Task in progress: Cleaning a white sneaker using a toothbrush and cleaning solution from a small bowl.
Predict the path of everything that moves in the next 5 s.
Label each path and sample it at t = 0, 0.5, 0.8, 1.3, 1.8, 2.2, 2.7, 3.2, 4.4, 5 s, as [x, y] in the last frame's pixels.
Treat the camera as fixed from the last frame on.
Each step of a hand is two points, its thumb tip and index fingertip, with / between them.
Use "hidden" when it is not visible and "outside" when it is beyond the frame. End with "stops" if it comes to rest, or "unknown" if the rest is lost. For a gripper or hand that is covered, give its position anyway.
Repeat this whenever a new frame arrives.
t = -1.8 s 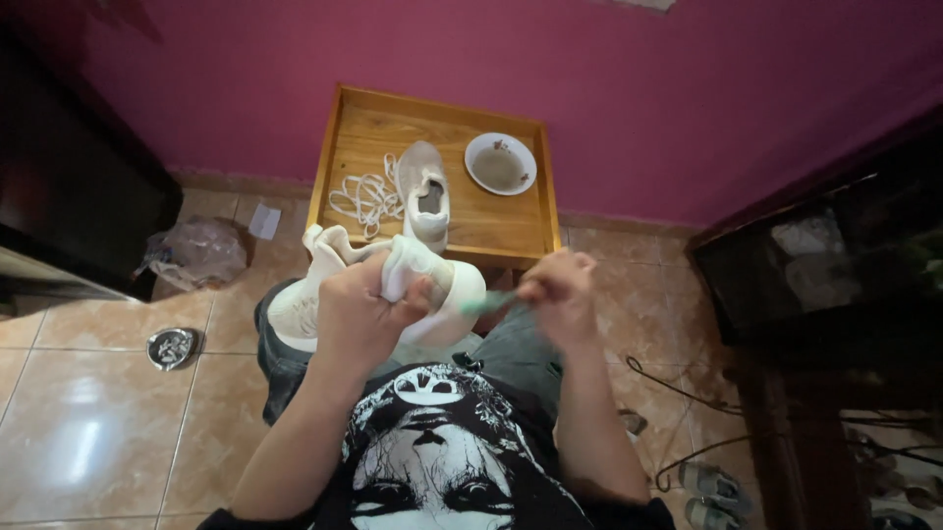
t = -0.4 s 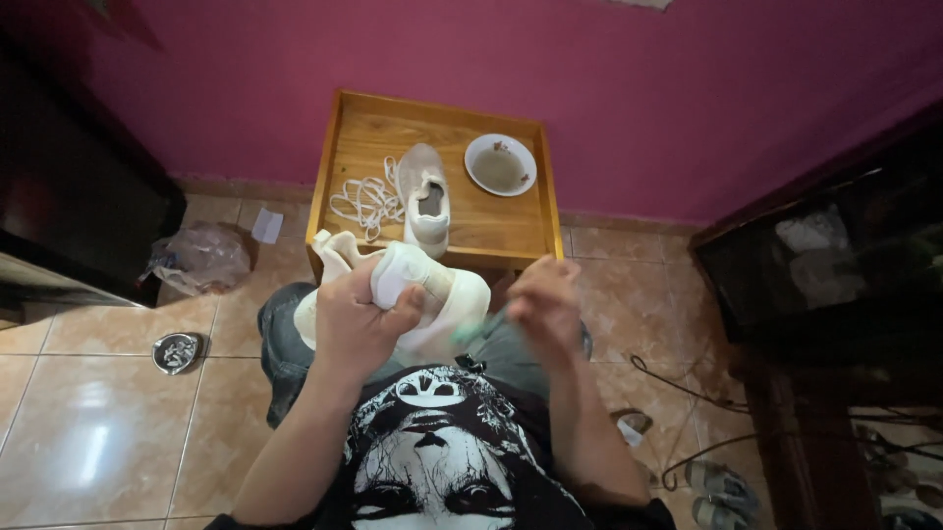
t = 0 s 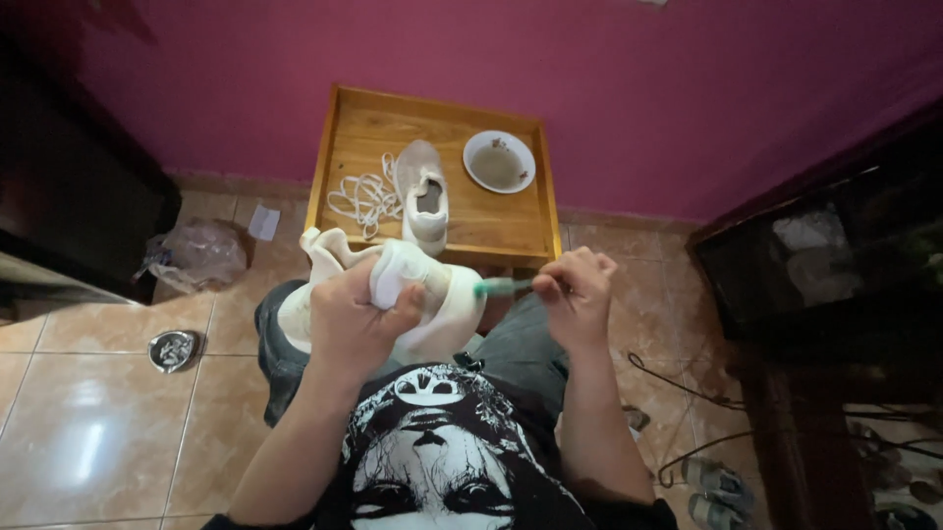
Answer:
white knit sneaker: [383, 297] [366, 292] [355, 293] [375, 293] [382, 293] [393, 285] [408, 259] [406, 268] [419, 269] [455, 249]
green toothbrush: [514, 286] [482, 327] [473, 329] [487, 311] [508, 282] [507, 264] [476, 276] [484, 282] [527, 256] [549, 251]
left hand: [443, 280]/[405, 296] [446, 281]/[394, 299] [444, 279]/[390, 299] [436, 268]/[391, 284] [438, 265]/[398, 284] [430, 250]/[405, 270] [418, 239]/[407, 253] [434, 254]/[404, 266] [418, 268]/[399, 280] [467, 306]/[443, 279]
right hand: [529, 284]/[536, 287] [485, 310]/[515, 302] [482, 317]/[511, 310] [502, 297]/[522, 297] [513, 278]/[538, 288] [520, 261]/[527, 277] [484, 269]/[497, 279] [489, 273]/[497, 284] [542, 250]/[520, 285] [492, 294]/[504, 261]

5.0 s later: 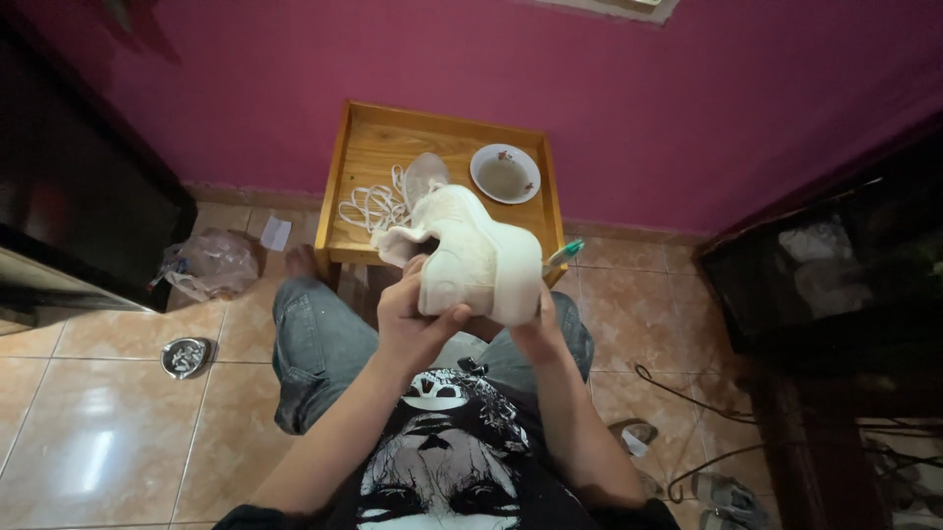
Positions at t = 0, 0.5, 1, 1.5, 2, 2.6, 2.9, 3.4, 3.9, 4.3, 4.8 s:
white knit sneaker: [466, 256] [462, 242] [453, 241] [422, 244] [388, 244] [402, 174] [414, 139] [428, 123] [440, 137] [446, 144] [431, 183]
green toothbrush: [557, 261] [573, 253] [553, 255] [529, 251] [486, 264] [477, 208] [485, 169] [488, 168] [513, 139] [505, 188] [505, 182]
left hand: [478, 310]/[455, 283] [488, 317]/[477, 280] [474, 306]/[459, 281] [459, 288]/[434, 277] [419, 257]/[396, 278] [422, 172]/[401, 192] [443, 145]/[418, 170] [451, 129]/[428, 157] [461, 146]/[442, 162] [460, 162]/[442, 179] [447, 214]/[434, 216]
right hand: [501, 301]/[512, 270] [520, 302]/[507, 270] [519, 297]/[498, 259] [546, 266]/[508, 264] [509, 251]/[512, 264] [488, 187]/[506, 187] [506, 143]/[519, 154] [504, 133]/[523, 142] [542, 110]/[550, 125] [522, 154]/[536, 165] [533, 148]/[548, 159]

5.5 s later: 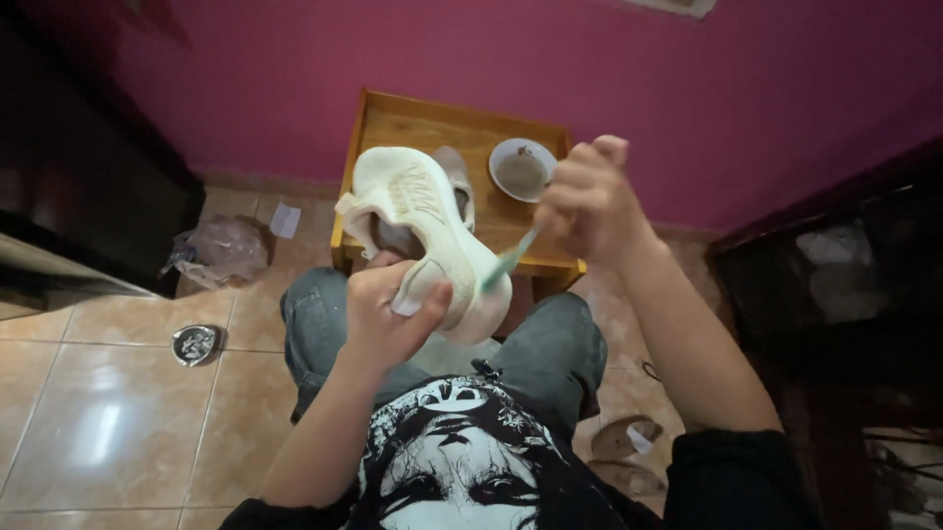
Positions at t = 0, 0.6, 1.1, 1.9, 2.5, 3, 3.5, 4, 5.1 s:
white knit sneaker: [427, 240] [429, 261] [426, 257] [421, 250] [423, 253] [421, 254] [422, 255] [436, 263] [446, 266]
green toothbrush: [514, 256] [521, 280] [511, 306] [519, 287] [534, 245] [491, 328] [531, 247] [535, 269] [523, 294]
left hand: [456, 287]/[436, 294] [437, 273]/[416, 309] [430, 261]/[413, 306] [452, 262]/[431, 287] [468, 272]/[441, 286] [466, 271]/[439, 282] [464, 270]/[438, 285] [435, 260]/[424, 292] [423, 246]/[419, 285]
right hand: [534, 214]/[554, 226] [542, 249]/[545, 264] [539, 271]/[541, 271] [539, 259]/[557, 273] [568, 227]/[581, 230] [514, 295]/[532, 295] [575, 217]/[581, 242] [578, 249]/[569, 251] [540, 260]/[547, 266]

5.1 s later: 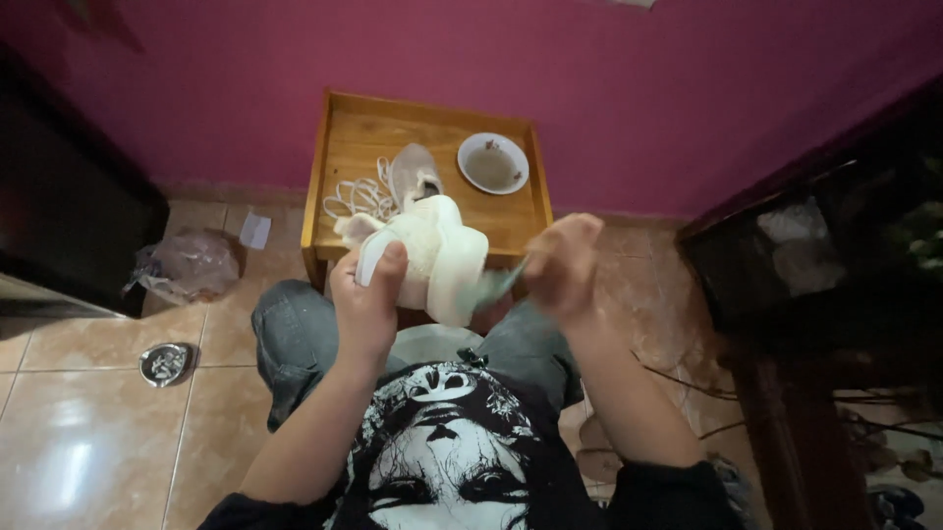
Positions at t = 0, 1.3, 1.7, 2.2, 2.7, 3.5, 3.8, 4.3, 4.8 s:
white knit sneaker: [423, 258] [439, 187] [439, 188] [442, 188] [411, 213] [416, 225] [422, 233] [432, 230] [440, 238]
green toothbrush: [501, 286] [516, 228] [514, 230] [513, 238] [524, 260] [495, 261] [496, 270] [446, 343] [492, 280]
left hand: [398, 239]/[397, 278] [443, 321]/[434, 287] [437, 324]/[435, 271] [450, 314]/[423, 294] [418, 275]/[393, 273] [400, 269]/[393, 276] [414, 274]/[405, 282] [426, 279]/[415, 285] [438, 287]/[425, 295]
right hand: [516, 252]/[523, 257] [472, 299]/[484, 264] [483, 293]/[476, 260] [487, 295]/[477, 260] [549, 255]/[510, 282] [518, 261]/[526, 281] [510, 271]/[527, 285] [461, 332]/[493, 319] [513, 273]/[524, 282]

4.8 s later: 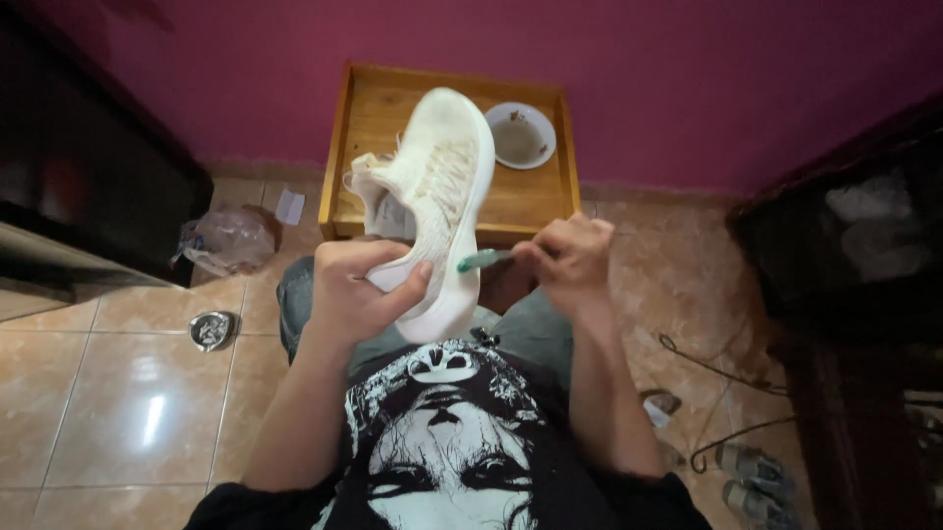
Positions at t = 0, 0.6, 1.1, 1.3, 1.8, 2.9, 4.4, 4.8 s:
white knit sneaker: [433, 211] [425, 209] [443, 223] [440, 217] [418, 208] [449, 230] [434, 221] [427, 216]
green toothbrush: [495, 256] [501, 262] [491, 264] [482, 277] [495, 265] [474, 313] [478, 285] [490, 275]
left hand: [431, 263]/[418, 271] [425, 262]/[412, 271] [429, 272]/[417, 274] [428, 269]/[418, 276] [407, 251]/[395, 256] [423, 275]/[411, 281] [419, 264]/[412, 270] [402, 252]/[394, 262]
right hand: [516, 249]/[531, 258] [520, 251]/[542, 259] [508, 251]/[528, 254] [496, 265]/[517, 271] [511, 244]/[525, 262] [489, 306]/[507, 289] [494, 276]/[514, 279] [505, 271]/[514, 275]

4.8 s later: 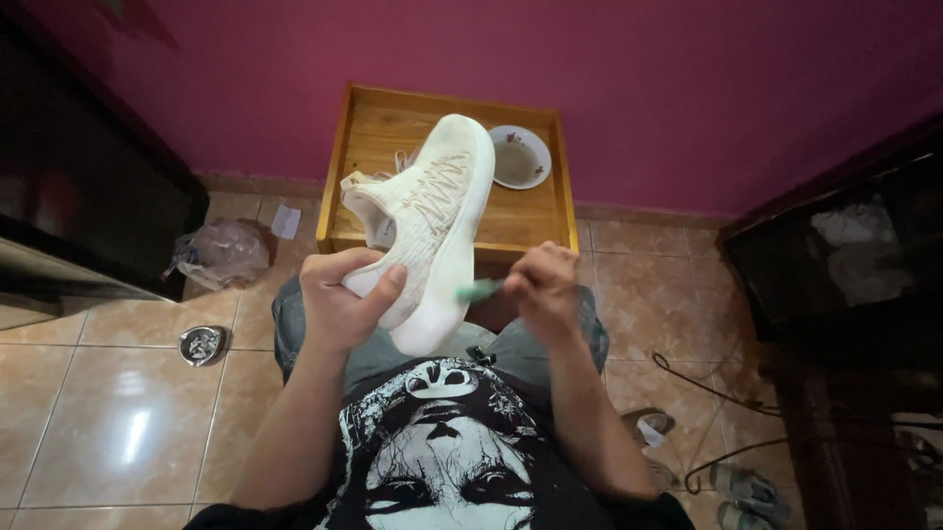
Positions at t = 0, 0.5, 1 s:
green toothbrush: [488, 289] [446, 347] [485, 286]
left hand: [402, 266]/[394, 275] [410, 267]/[403, 281] [428, 277]/[413, 285]
right hand: [502, 285]/[511, 289] [455, 339]/[493, 319] [491, 282]/[523, 283]

